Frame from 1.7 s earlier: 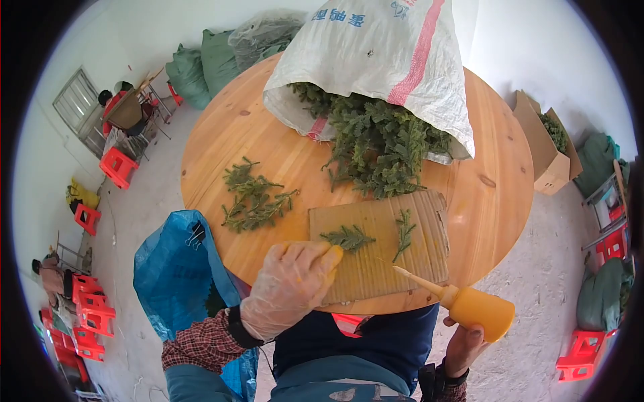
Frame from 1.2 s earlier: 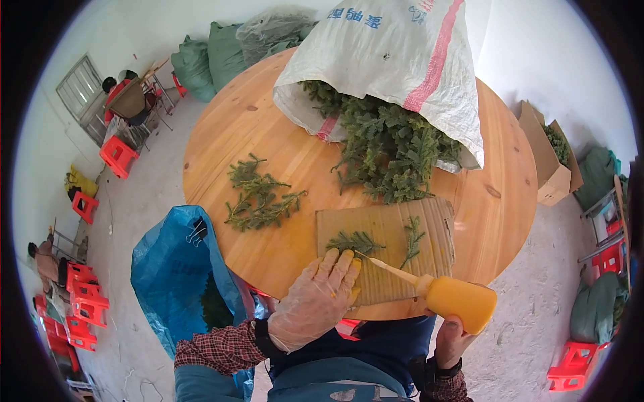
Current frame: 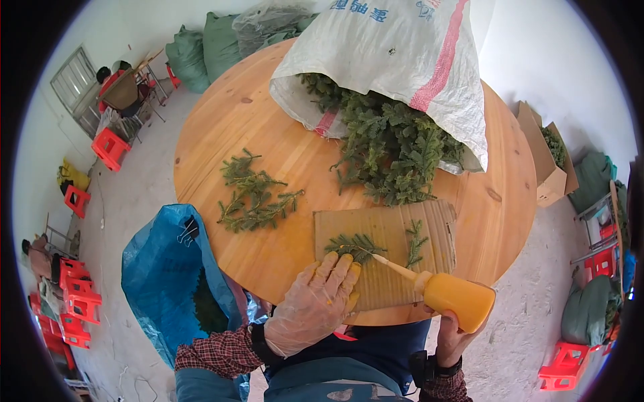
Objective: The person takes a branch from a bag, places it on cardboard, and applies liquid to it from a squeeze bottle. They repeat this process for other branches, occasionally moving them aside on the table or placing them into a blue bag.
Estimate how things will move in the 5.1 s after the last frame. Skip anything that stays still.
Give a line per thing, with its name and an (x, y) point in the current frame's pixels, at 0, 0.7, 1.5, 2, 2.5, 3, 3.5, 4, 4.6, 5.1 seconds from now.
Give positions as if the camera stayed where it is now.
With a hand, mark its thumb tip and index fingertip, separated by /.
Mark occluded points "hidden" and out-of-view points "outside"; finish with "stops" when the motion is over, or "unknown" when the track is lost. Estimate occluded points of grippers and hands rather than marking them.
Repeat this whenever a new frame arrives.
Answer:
yellow squeeze bottle: (455, 298) (478, 309) (502, 322) (509, 332) (468, 333) (446, 332) (455, 338) (453, 336) (463, 343) (470, 343)
green fir sprig: (355, 247) (289, 202) stops
green fir sprig: (415, 243) (415, 243) (415, 243) (400, 262) (356, 276) (355, 277) (358, 278) stops
left hand: (349, 299)/(352, 270) (349, 294)/(353, 261) (331, 212)/(346, 180) (382, 273)/(398, 260) (347, 313)/(360, 295) (351, 315)/(357, 291) (347, 312)/(360, 296) stops
right hand: (439, 312)/(470, 286) (466, 319)/(488, 295) (505, 339)/(507, 312) (512, 349)/(512, 322) (467, 355)/(475, 314) (430, 352)/(453, 320) (437, 354)/(462, 325) (432, 354)/(460, 323) (449, 358)/(472, 328) (457, 354)/(466, 333)

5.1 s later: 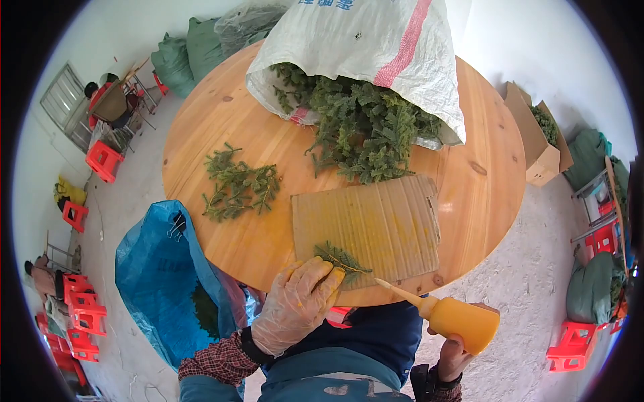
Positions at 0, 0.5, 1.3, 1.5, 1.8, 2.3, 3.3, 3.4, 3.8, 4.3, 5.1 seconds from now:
yellow squeeze bottle: (461, 322) (479, 315) (480, 309) (482, 310) (481, 309) (475, 306) (449, 327) (442, 326) (419, 330) (410, 338) (431, 365)
green fir sprig: (338, 260) (347, 265) (270, 162) (257, 144) stops
green fir sprig: hidden hidden hidden hidden (317, 134) (347, 237) (353, 257) stops
left hand: (329, 293)/(338, 275) (325, 277)/(336, 250) (293, 162)/(288, 158) (304, 154)/(295, 151) (300, 150)/(294, 148) (324, 255)/(333, 257) (351, 278)/(341, 233) (353, 281)/(339, 232) (356, 280)/(341, 230) (354, 284)/(340, 231) (357, 286)/(341, 228)
right hand: (447, 334)/(457, 312) (482, 334)/(482, 298) (484, 326)/(489, 299) (486, 326)/(489, 298) (484, 324)/(484, 297) (477, 323)/(480, 292) (432, 351)/(441, 313) (410, 346)/(451, 311) (374, 346)/(446, 313) (373, 355)/(440, 321) (388, 377)/(455, 349)

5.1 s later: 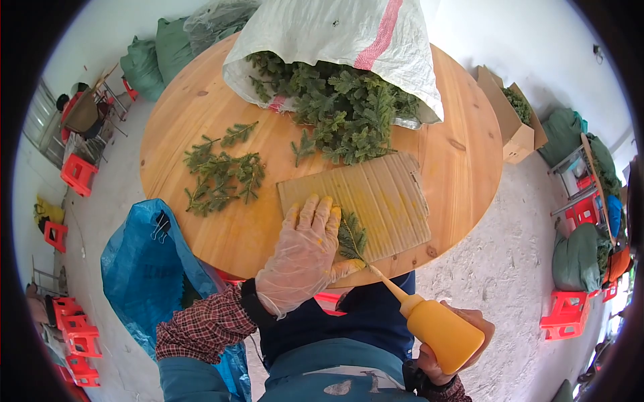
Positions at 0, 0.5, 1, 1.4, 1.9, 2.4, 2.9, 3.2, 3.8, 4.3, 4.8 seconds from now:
yellow squeeze bottle: (443, 332) (472, 262) (417, 197) (416, 201) (416, 201) (416, 201) (416, 201) (416, 201) (424, 207) (466, 260) (464, 214)
green fir sprig: (351, 237) (356, 240) (354, 230) (349, 223) hidden hidden hidden hidden hidden hidden hidden
green fir sprig: (303, 148) (303, 148) (303, 148) (303, 148) (303, 148) (303, 148) (303, 148) (303, 148) (311, 148) (330, 250) (353, 234)
left hand: (354, 265)/(331, 208) (344, 262)/(342, 211) (352, 254)/(364, 242) (335, 237)/(340, 226) (361, 287)/(365, 276) (328, 284)/(339, 272) (219, 139)/(225, 119) (299, 149)/(301, 128) (307, 140)/(301, 141) (303, 242)/(301, 224) (329, 255)/(326, 223)
right hand: (402, 351)/(462, 314) (493, 278)/(471, 252) (435, 208)/(410, 194) (432, 218)/(401, 213) (367, 286)/(372, 277) (462, 309)/(458, 314) (483, 256)/(465, 244) (433, 216)/(382, 210) (442, 213)/(410, 198) (476, 278)/(462, 239) (477, 229)/(463, 198)

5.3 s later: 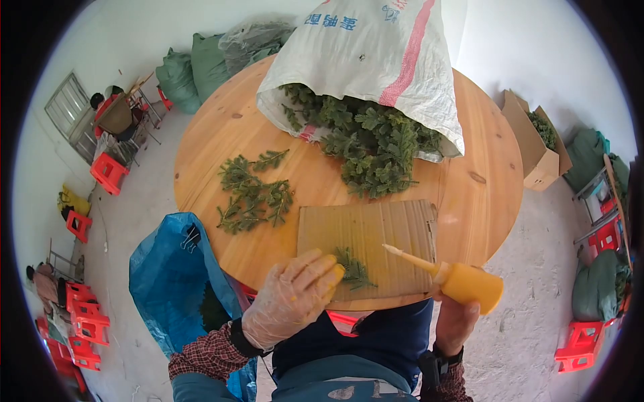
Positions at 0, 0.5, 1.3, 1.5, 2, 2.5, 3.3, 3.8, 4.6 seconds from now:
yellow squeeze bottle: (468, 285) (429, 335) (419, 337) (419, 334) (433, 340) (425, 329) (452, 340) (473, 340) (487, 326)
green fir sprig: (352, 269) (351, 265) (351, 264) (351, 264) (353, 265) (354, 265) (356, 265) (357, 266) (358, 252)
left hand: (327, 292)/(334, 266) (335, 296)/(346, 278) stops
right hand: (480, 307)/(471, 267) (396, 358)/(447, 315) (384, 357)/(439, 318) (384, 353)/(438, 316) (403, 365)/(451, 318) (389, 349)/(442, 310) (427, 357)/(470, 319) (459, 358)/(481, 323) (490, 346)/(494, 308)

